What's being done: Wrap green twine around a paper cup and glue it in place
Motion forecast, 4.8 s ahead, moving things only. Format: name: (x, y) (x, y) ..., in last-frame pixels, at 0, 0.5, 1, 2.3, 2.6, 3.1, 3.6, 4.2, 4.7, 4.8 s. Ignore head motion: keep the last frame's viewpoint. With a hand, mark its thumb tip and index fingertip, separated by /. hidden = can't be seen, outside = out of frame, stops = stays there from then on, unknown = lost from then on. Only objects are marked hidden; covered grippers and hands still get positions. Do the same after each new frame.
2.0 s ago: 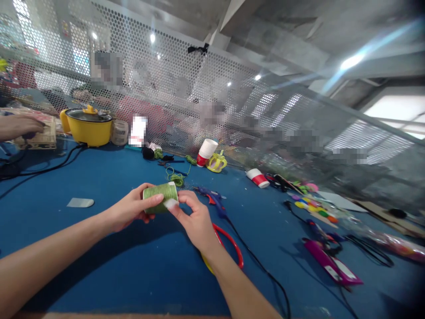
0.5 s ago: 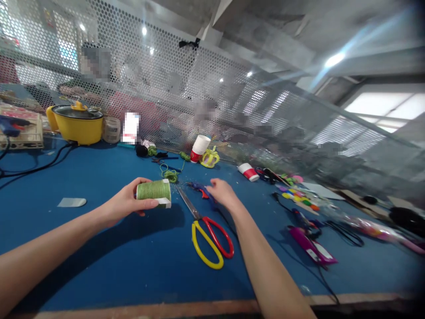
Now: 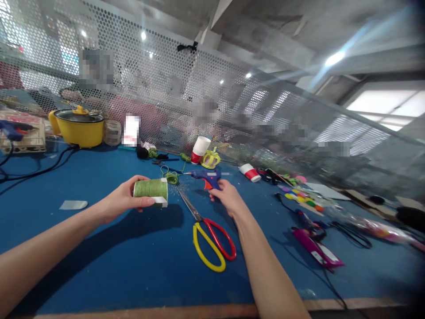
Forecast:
blue hot glue gun: (209, 178) (200, 194) (199, 198) (199, 193) (200, 195) (199, 197) (201, 194) stops
left hand: (157, 199)/(153, 185) (153, 194)/(149, 183) (152, 191)/(148, 185) (155, 197)/(150, 184) (154, 194)/(150, 185) (153, 191)/(149, 186) (154, 199)/(151, 184) (154, 201)/(152, 184) stops
right hand: (209, 191)/(209, 188) (191, 203)/(193, 212) (191, 207)/(195, 217) (193, 201)/(200, 216) (192, 204)/(197, 215) (191, 208)/(197, 217) (193, 201)/(200, 215) stops

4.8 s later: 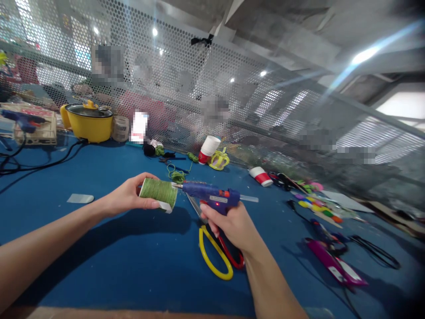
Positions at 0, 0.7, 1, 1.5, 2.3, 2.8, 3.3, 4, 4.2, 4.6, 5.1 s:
blue hot glue gun: (215, 197) (216, 198) (217, 199) (216, 197) (218, 197) (219, 198) (221, 194) (218, 181) (216, 182) (211, 191) (212, 196)
right hand: (201, 203)/(207, 218) (201, 204)/(205, 217) (201, 205)/(205, 217) (202, 204)/(199, 209) (202, 205)/(209, 219) (203, 204)/(209, 218) (207, 202)/(203, 205) (210, 187)/(209, 188) (208, 186)/(210, 194) (211, 190)/(215, 203) (174, 205)/(172, 197)

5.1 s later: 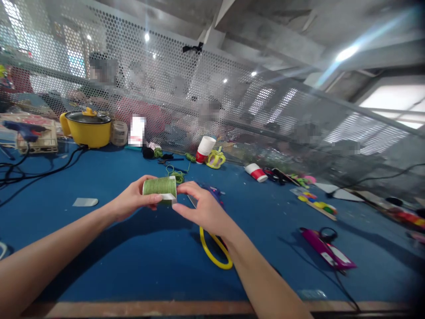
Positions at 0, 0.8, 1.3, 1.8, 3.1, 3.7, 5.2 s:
paper cup wrapped in green twine: (160, 189) (166, 200) (162, 206) (160, 211) (158, 218) (157, 211) (163, 216)
left hand: (165, 197)/(161, 184) (165, 199)/(166, 201) (163, 192)/(158, 195) (163, 193)/(158, 195) (168, 194)/(169, 205) (170, 199)/(167, 200) (172, 206)/(175, 209)
right hand: (176, 202)/(174, 196) (177, 204)/(176, 208) (175, 209)/(174, 212) (175, 210)/(174, 215) (173, 209)/(175, 218) (171, 209)/(173, 218) (178, 200)/(177, 213)

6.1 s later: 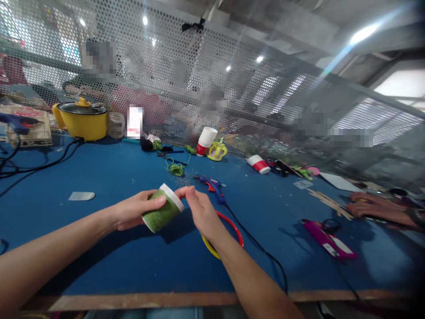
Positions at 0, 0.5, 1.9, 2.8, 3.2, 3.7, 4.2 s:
paper cup wrapped in green twine: (163, 209) (159, 207) (161, 196) (165, 193) (159, 190) stops
left hand: (168, 197)/(174, 202) (163, 184)/(173, 204) (169, 198)/(168, 185) (162, 206)/(160, 186) (166, 194)/(163, 180) (165, 200)/(162, 179) (165, 196)/(161, 179)
right hand: (185, 186)/(176, 205) (178, 193)/(176, 205) (174, 194)/(175, 203) (175, 193)/(176, 199) (175, 194)/(173, 198) (185, 182)/(184, 198) (176, 189)/(175, 196)

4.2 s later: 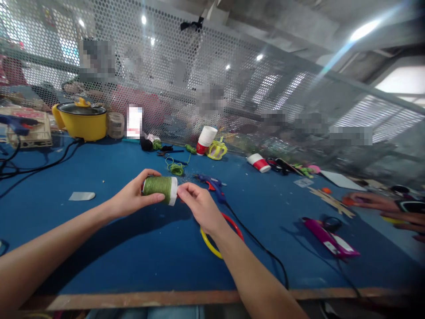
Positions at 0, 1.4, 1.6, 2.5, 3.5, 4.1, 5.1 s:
paper cup wrapped in green twine: (160, 190) (160, 188) (160, 189) (160, 187) (156, 178) stops
left hand: (165, 195)/(161, 178) (165, 193)/(159, 178) (166, 193)/(159, 179) (163, 192)/(161, 174) (160, 182)/(155, 166) stops
right hand: (176, 188)/(175, 195) (176, 194)/(176, 194) (177, 196)/(176, 196) (180, 181)/(179, 187) (203, 193)/(201, 193) (201, 198)/(204, 204) (203, 198)/(208, 205)

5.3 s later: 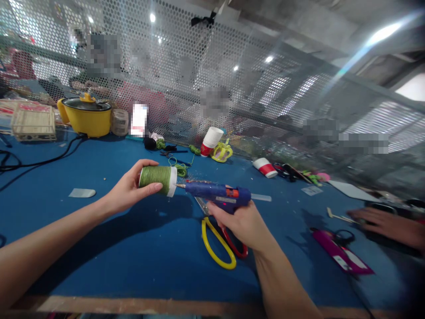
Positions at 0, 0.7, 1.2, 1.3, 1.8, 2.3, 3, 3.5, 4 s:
paper cup wrapped in green twine: (159, 180) (159, 181) (157, 179) (157, 179) (159, 183) (160, 183) (160, 185) (163, 193) (164, 198)
blue hot glue gun: (222, 195) (223, 193) (224, 193) (227, 192) (218, 193) (216, 192) (215, 191) (220, 189) (213, 190)
left hand: (162, 184)/(158, 167) (163, 184)/(159, 169) (161, 181)/(158, 167) (162, 180)/(158, 167) (164, 184)/(160, 170) (163, 185)/(160, 171) (164, 185)/(161, 173) (161, 179)/(167, 183) (162, 180)/(167, 195)
right hand: (208, 203)/(214, 211) (207, 202)/(205, 205) (208, 201)/(207, 203) (209, 200)/(208, 203) (203, 204)/(202, 209) (203, 201)/(200, 207) (203, 201)/(199, 206) (205, 199)/(202, 196) (200, 200)/(196, 202)

